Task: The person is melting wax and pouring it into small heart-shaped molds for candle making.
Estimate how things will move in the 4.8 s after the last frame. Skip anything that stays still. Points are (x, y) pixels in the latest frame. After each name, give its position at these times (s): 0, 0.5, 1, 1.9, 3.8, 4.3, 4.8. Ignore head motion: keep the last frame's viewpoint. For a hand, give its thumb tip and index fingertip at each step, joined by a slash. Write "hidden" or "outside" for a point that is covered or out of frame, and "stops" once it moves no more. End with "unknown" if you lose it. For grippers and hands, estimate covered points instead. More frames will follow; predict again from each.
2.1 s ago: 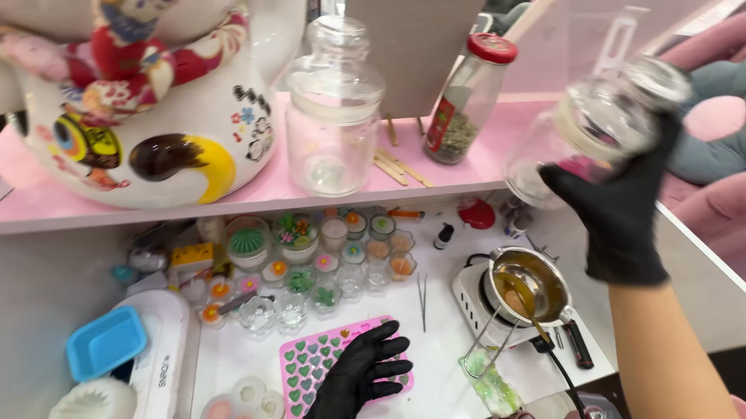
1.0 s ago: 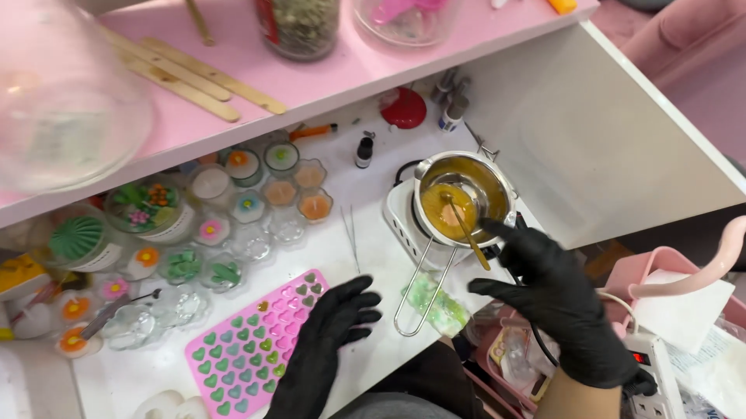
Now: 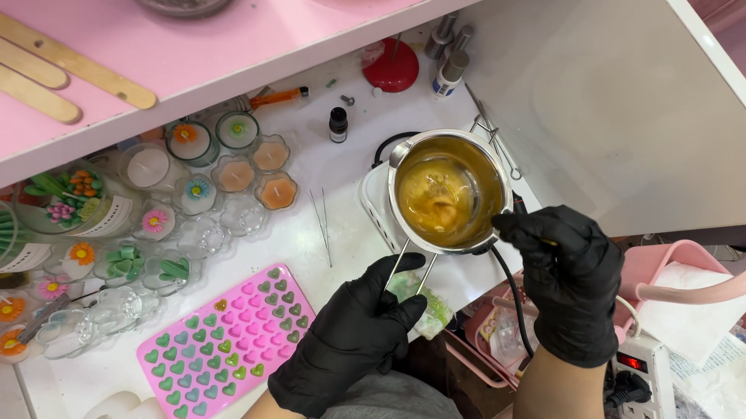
steel melting pot with wire handle: (449, 192) (456, 191) (460, 195) (466, 196) (453, 190) stops
long gold stirring spoon: (490, 218) (530, 200) (512, 206) (518, 210) hidden hidden hidden
left hand: (424, 306)/(424, 265) (427, 307)/(423, 259) (437, 316)/(424, 255) (438, 309)/(424, 251) (342, 359)/(350, 336) stops
right hand: (508, 227)/(506, 213) (579, 206)/(571, 204) (568, 197)/(553, 197) (577, 195)/(557, 197) unknown

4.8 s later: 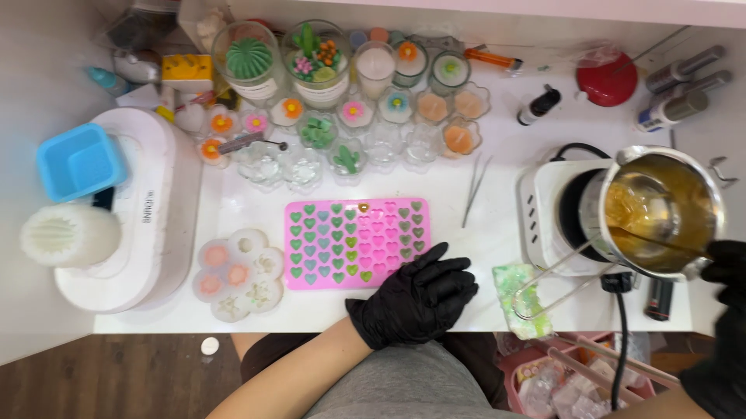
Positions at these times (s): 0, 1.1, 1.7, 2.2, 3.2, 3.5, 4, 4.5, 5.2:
long gold stirring spoon: hidden (682, 231) (681, 242) (686, 241) (673, 231) (671, 224) (695, 238) (683, 237) (717, 240)

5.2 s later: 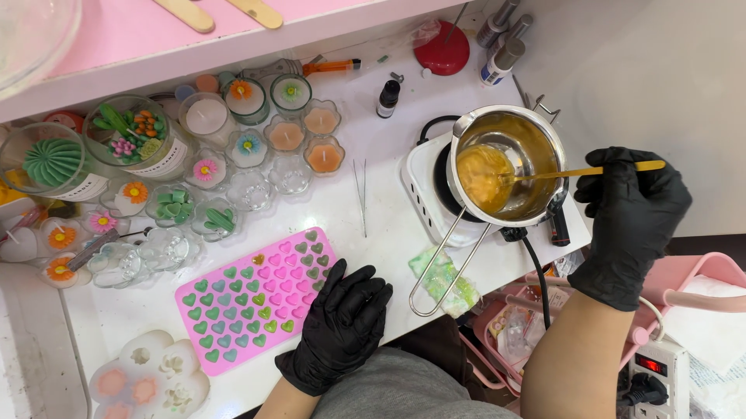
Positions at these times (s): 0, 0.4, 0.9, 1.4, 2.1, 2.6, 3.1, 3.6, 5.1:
long gold stirring spoon: (571, 173) (560, 176) (527, 203) stops
digital probe thermometer: (557, 223) (557, 223) (557, 223) (557, 223) (557, 223) (557, 223) (551, 223) (707, 277) (619, 227)
left hand: (377, 312)/(389, 288) (377, 310)/(390, 287) (375, 308)/(386, 285) (375, 315)/(387, 297) (378, 338)/(392, 330) (375, 341)/(389, 333) (374, 339)/(387, 331) (358, 332)/(369, 326) (523, 258)/(518, 201)
right hand: (620, 151)/(605, 160) (606, 156)/(591, 160) (632, 202)/(600, 183) (517, 229)/(505, 228) (514, 252)/(548, 251) (505, 250)/(535, 238) (539, 231)/(565, 224) (683, 287)/(670, 276) (685, 262)/(667, 216)

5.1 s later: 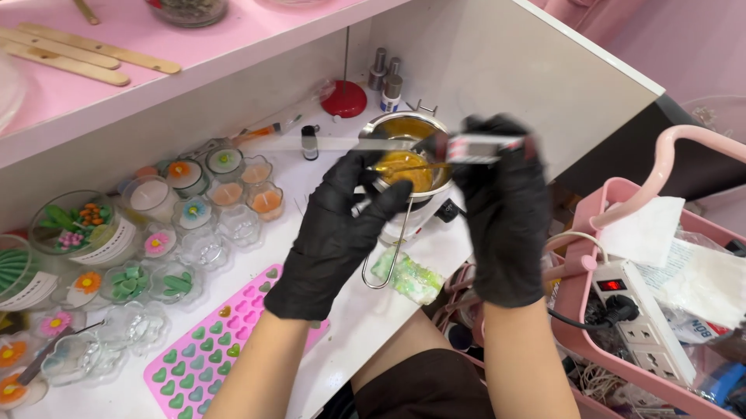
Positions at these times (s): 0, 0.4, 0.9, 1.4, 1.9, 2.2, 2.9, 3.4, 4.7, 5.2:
digital probe thermometer: (470, 148) (623, 139) (593, 161) (565, 176) (558, 182) (557, 183) (556, 183) (562, 186) stops
left hand: (397, 184)/(386, 151) (409, 233)/(391, 245) (411, 239)/(409, 234) (415, 245)/(405, 238) stops
right hand: (513, 149)/(495, 127) (694, 144)/(671, 129) (649, 147)/(638, 133) (610, 171)/(604, 156) (600, 179)/(592, 167) (598, 180)/(589, 169) (596, 182)/(584, 173) (603, 187)/(591, 175) stops

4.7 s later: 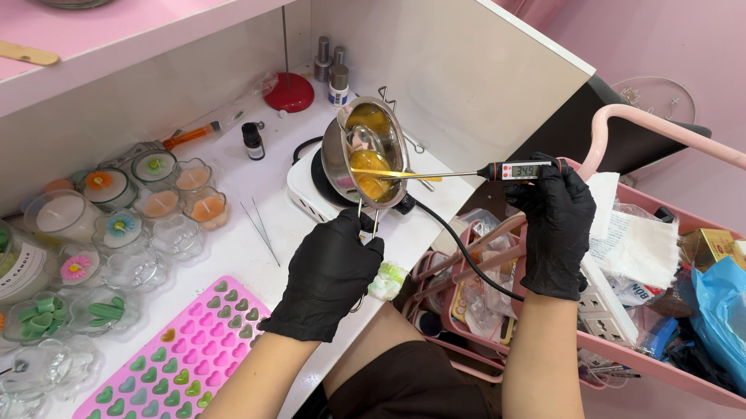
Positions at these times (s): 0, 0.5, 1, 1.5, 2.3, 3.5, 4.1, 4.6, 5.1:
right hand: (549, 169)/(537, 159) (547, 170)/(536, 160) (548, 170)/(536, 161) (547, 171)/(535, 162) (543, 177)/(528, 166) (536, 177)/(521, 167) stops

